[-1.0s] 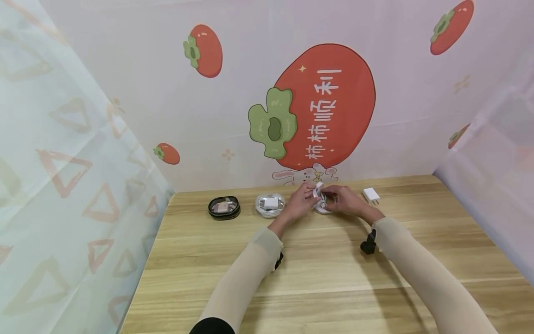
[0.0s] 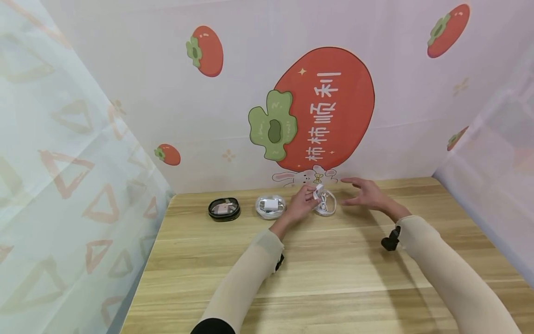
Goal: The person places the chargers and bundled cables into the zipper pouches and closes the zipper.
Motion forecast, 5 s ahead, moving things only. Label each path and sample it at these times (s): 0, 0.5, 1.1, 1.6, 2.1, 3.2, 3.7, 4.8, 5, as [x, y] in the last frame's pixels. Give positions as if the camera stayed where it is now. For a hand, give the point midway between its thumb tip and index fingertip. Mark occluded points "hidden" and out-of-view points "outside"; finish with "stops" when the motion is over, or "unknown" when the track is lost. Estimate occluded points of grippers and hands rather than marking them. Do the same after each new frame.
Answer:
white charger plug: [370, 195] [370, 195] [369, 196] [370, 197] [371, 196] [360, 197] [353, 196] [339, 196] [336, 197]
right hand: [344, 193] [357, 192] [365, 195] [367, 198] [367, 199] [358, 200] [350, 200] [335, 199] [332, 200]

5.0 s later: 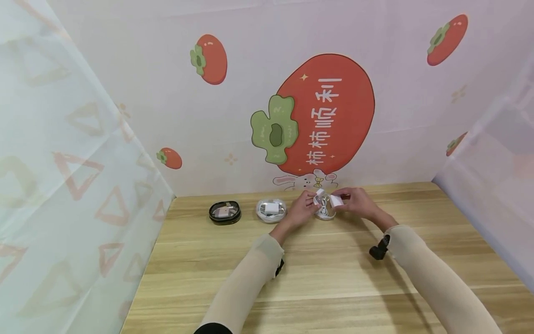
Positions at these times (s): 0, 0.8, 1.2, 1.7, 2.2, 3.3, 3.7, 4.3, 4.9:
white charger plug: [336, 200] [330, 201] [329, 202] [329, 202] [324, 201] stops
left hand: [321, 200] [321, 201] [321, 201] [321, 201] [325, 200] [321, 200] [321, 200] [320, 204] [319, 212]

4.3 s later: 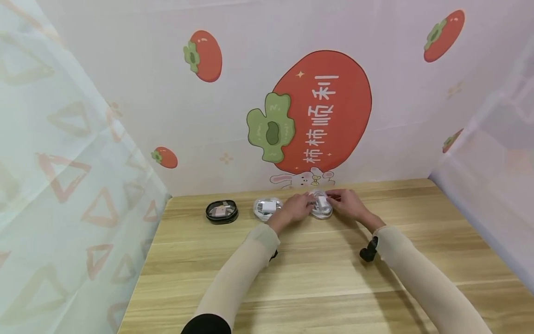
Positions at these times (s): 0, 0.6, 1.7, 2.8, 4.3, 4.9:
right hand: [327, 197] [322, 196] [314, 195] [331, 207] [325, 219] [325, 219]

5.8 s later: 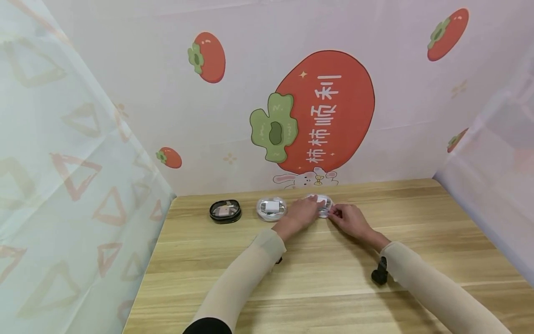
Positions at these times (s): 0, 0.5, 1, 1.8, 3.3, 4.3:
right hand: [330, 217] [336, 214] [341, 209] [335, 217] [335, 212] [331, 217]

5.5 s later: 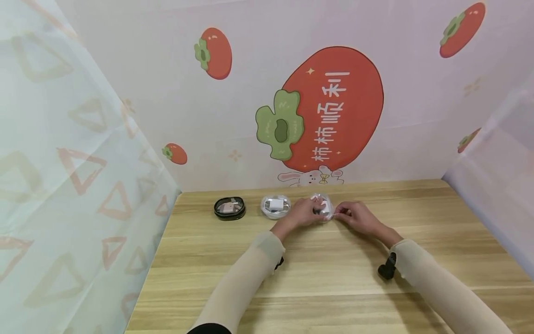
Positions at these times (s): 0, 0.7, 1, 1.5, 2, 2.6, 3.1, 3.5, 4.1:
right hand: [336, 217] [336, 208] [335, 203] [332, 199] [339, 202] [338, 213] [336, 217] [337, 217] [340, 211]

